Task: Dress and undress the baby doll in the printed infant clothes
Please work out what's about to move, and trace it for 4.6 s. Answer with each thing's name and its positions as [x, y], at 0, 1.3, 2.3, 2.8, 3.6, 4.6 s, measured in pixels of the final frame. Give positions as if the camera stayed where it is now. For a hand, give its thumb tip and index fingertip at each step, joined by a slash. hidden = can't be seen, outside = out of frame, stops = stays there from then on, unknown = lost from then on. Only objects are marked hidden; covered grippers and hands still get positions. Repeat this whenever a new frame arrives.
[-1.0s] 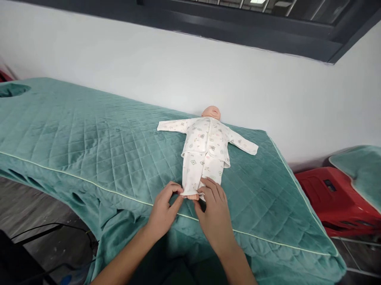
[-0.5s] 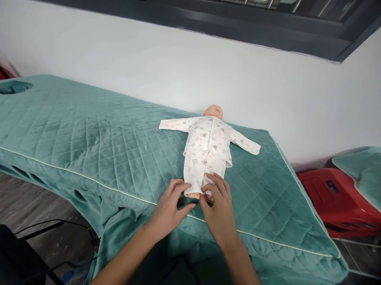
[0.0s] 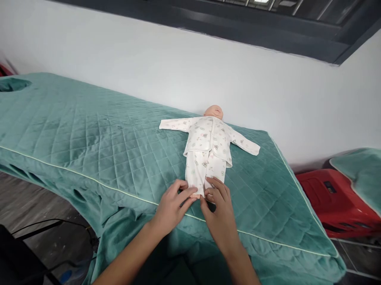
left hand: [192, 196]/[196, 189] [194, 199]/[200, 190] [201, 199]/[206, 197] [191, 202]/[197, 194] [187, 198]/[188, 196] [184, 199]/[191, 195]
right hand: [203, 196]/[202, 197] [215, 203]/[211, 197] [223, 210]/[223, 201] [220, 211]/[224, 200] [220, 214]/[220, 203] [208, 200]/[206, 191]

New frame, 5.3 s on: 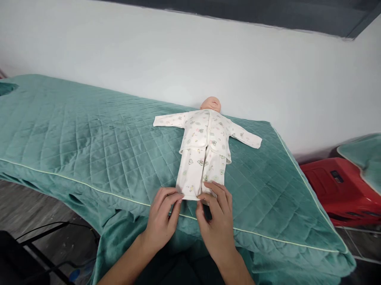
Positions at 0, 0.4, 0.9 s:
right hand: [203, 200]/[199, 199] [202, 201]/[199, 197] [211, 203]/[214, 189]

